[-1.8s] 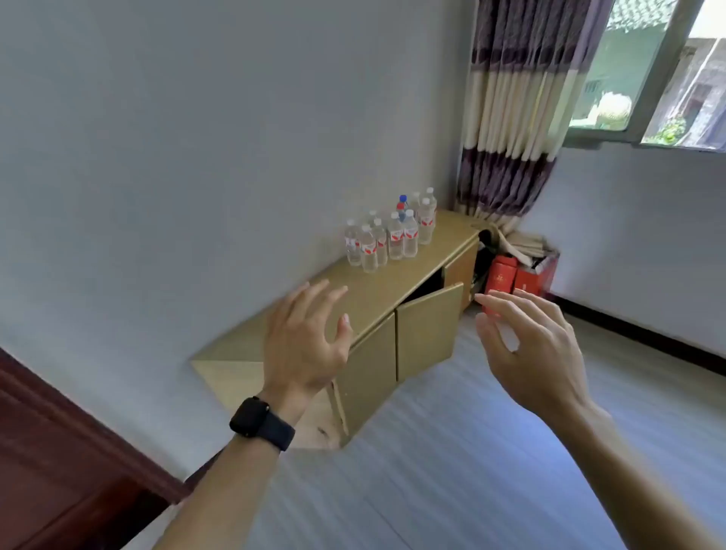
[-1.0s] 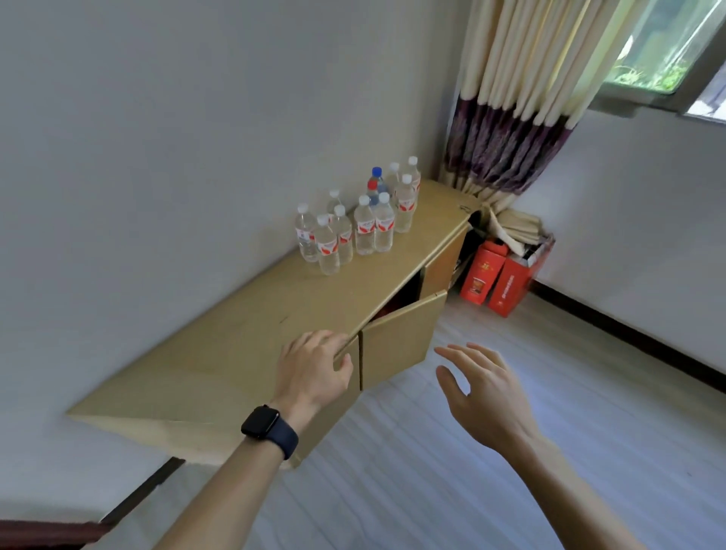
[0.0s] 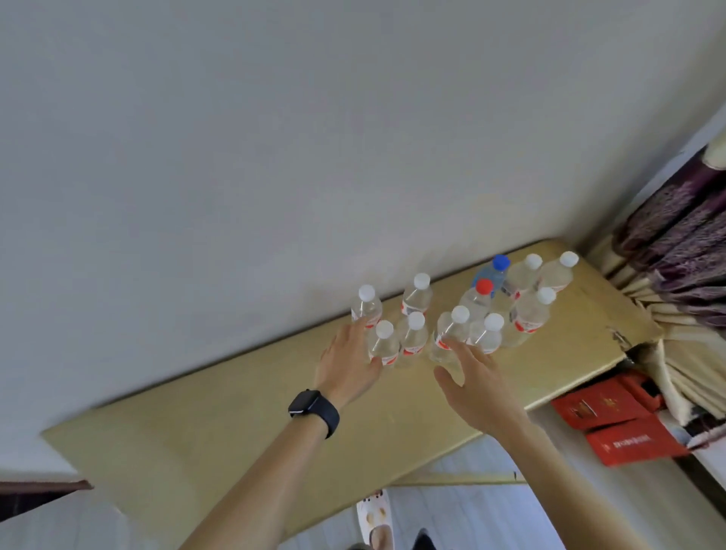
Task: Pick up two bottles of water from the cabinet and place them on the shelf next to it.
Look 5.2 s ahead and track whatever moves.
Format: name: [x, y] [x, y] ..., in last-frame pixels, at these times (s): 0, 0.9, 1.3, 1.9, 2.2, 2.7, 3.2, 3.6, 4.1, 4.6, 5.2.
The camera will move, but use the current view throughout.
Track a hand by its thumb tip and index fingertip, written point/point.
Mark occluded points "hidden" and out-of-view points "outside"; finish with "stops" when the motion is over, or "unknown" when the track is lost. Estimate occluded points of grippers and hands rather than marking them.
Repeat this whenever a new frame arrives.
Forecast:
clear water bottle with white cap and red label: [383, 344] [379, 351] [420, 382] outside hidden hidden hidden hidden hidden hidden hidden
clear water bottle with white cap and red label: [413, 337] [416, 347] [506, 429] outside hidden hidden hidden hidden hidden hidden hidden
left hand: [375, 357]/[374, 325] [396, 344]/[389, 327] [455, 375]/[435, 370] outside unknown
right hand: [439, 369]/[444, 338] [402, 340]/[411, 320] [518, 416]/[529, 397] outside unknown

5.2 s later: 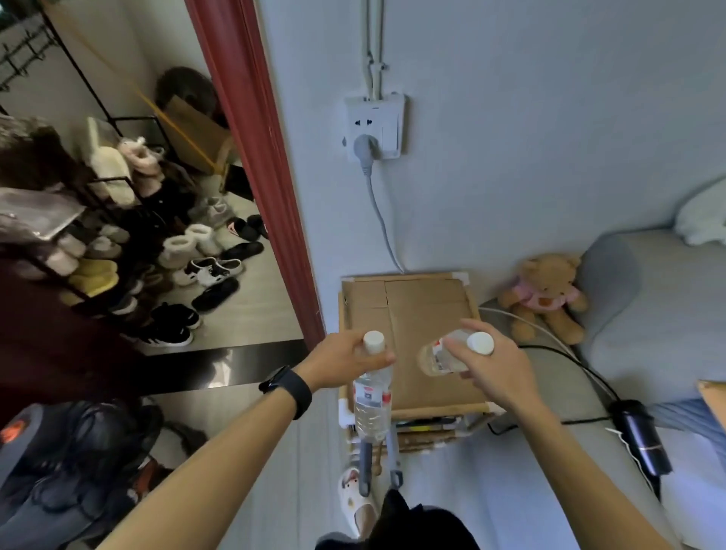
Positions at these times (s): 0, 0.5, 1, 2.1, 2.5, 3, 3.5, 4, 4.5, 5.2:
clear water bottle with white cap and red label: [372, 388] [391, 293] [443, 252] [447, 251] [448, 254] [445, 252] [445, 252] [431, 255] [457, 249] [452, 253]
clear water bottle with white cap and red label: [450, 354] [456, 303] [479, 254] [474, 252] [473, 256] [471, 252] stops
left hand: [399, 355]/[385, 354] [408, 276]/[402, 269] [457, 238]/[452, 234] [459, 246]/[440, 230] [460, 244]/[441, 230] [451, 245]/[451, 232] [458, 241]/[449, 228] [444, 257]/[428, 227] [469, 250]/[461, 231] [460, 252]/[449, 230]
right hand: [445, 339]/[454, 324] [448, 283]/[458, 280] [476, 234]/[483, 239] [468, 242]/[469, 238] [470, 251]/[471, 235] [467, 246]/[467, 231] [469, 246]/[471, 231] [468, 249]/[470, 231] [474, 246]/[480, 227] [470, 256]/[476, 225]

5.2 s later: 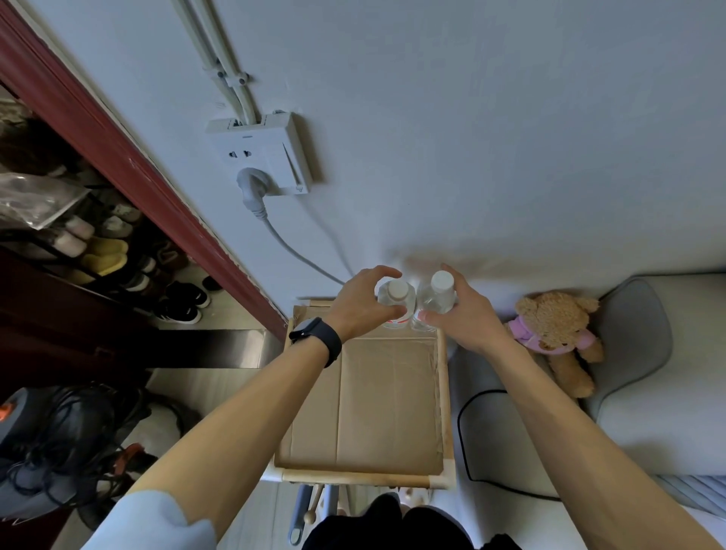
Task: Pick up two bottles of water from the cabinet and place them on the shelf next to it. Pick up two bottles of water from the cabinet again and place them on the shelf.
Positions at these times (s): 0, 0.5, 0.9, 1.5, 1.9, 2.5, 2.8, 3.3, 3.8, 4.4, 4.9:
clear water bottle with white cap and red label: [433, 301] [427, 298] [427, 294] [426, 293] [428, 297] [428, 313] [430, 314] [429, 313] [429, 315] [429, 315] hidden
left hand: [404, 306]/[398, 272] [397, 290]/[390, 269] [403, 284]/[400, 258] [397, 282]/[388, 251] [404, 280]/[390, 264] [405, 310]/[386, 268] [406, 311]/[397, 287] [400, 317]/[388, 275] [389, 327]/[374, 283] [185, 492]/[182, 467] unknown
right hand: [420, 310]/[440, 266] [418, 301]/[429, 267] [418, 298]/[430, 262] [425, 300]/[437, 264] [420, 288]/[430, 268] [420, 312]/[433, 285] [420, 321]/[427, 303] [413, 326]/[427, 285] [432, 327]/[456, 292] [255, 424]/[244, 411] outside

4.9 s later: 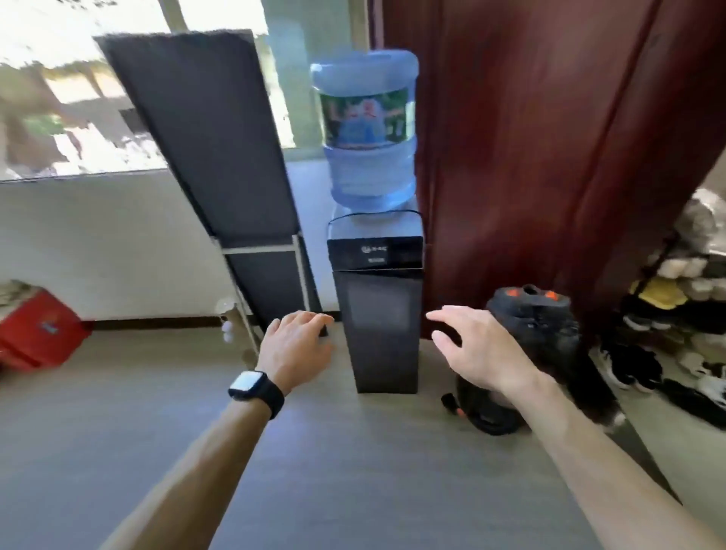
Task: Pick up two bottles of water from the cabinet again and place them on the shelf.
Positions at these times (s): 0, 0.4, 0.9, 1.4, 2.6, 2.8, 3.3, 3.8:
left hand: [331, 337]/[334, 315] outside outside outside outside outside outside outside
right hand: [438, 333]/[429, 314] [36, 277]/[27, 261] outside outside outside outside outside outside

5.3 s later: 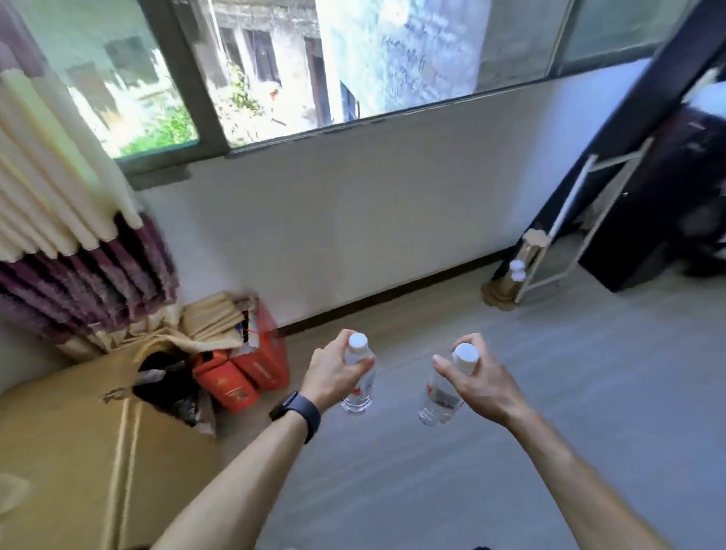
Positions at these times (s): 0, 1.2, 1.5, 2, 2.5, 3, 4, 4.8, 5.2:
clear water bottle with white cap and red label: [358, 374] outside outside outside outside outside outside outside outside
clear water bottle with white cap and red label: [447, 386] outside outside outside outside outside outside outside outside
left hand: [375, 356]/[363, 344] outside outside outside outside outside outside outside outside
right hand: [435, 357]/[457, 355] outside outside outside outside outside outside outside outside

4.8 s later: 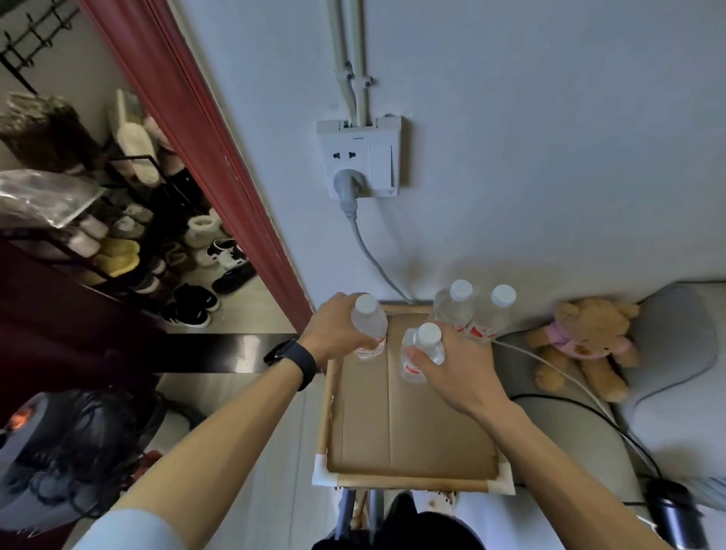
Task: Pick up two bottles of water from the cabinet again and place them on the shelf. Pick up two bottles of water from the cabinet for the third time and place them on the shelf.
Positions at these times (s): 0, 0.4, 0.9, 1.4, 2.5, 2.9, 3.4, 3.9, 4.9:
clear water bottle with white cap and red label: [369, 327] [383, 311] [384, 312] [380, 311] [381, 312] [380, 315] [380, 315] hidden hidden
clear water bottle with white cap and red label: [421, 352] [416, 315] [416, 311] [413, 312] [414, 311] [414, 314] [414, 314] hidden hidden
left hand: [379, 342]/[372, 308] [385, 324]/[389, 290] [395, 323]/[387, 287] [393, 324]/[387, 290] [379, 329]/[368, 283] [350, 386]/[342, 363] outside unknown
right hand: [411, 344]/[419, 339] [408, 303]/[420, 292] [412, 294]/[424, 286] [408, 292]/[421, 285] [420, 301]/[422, 274] [432, 389]/[424, 381] [338, 481]/[328, 475] unknown

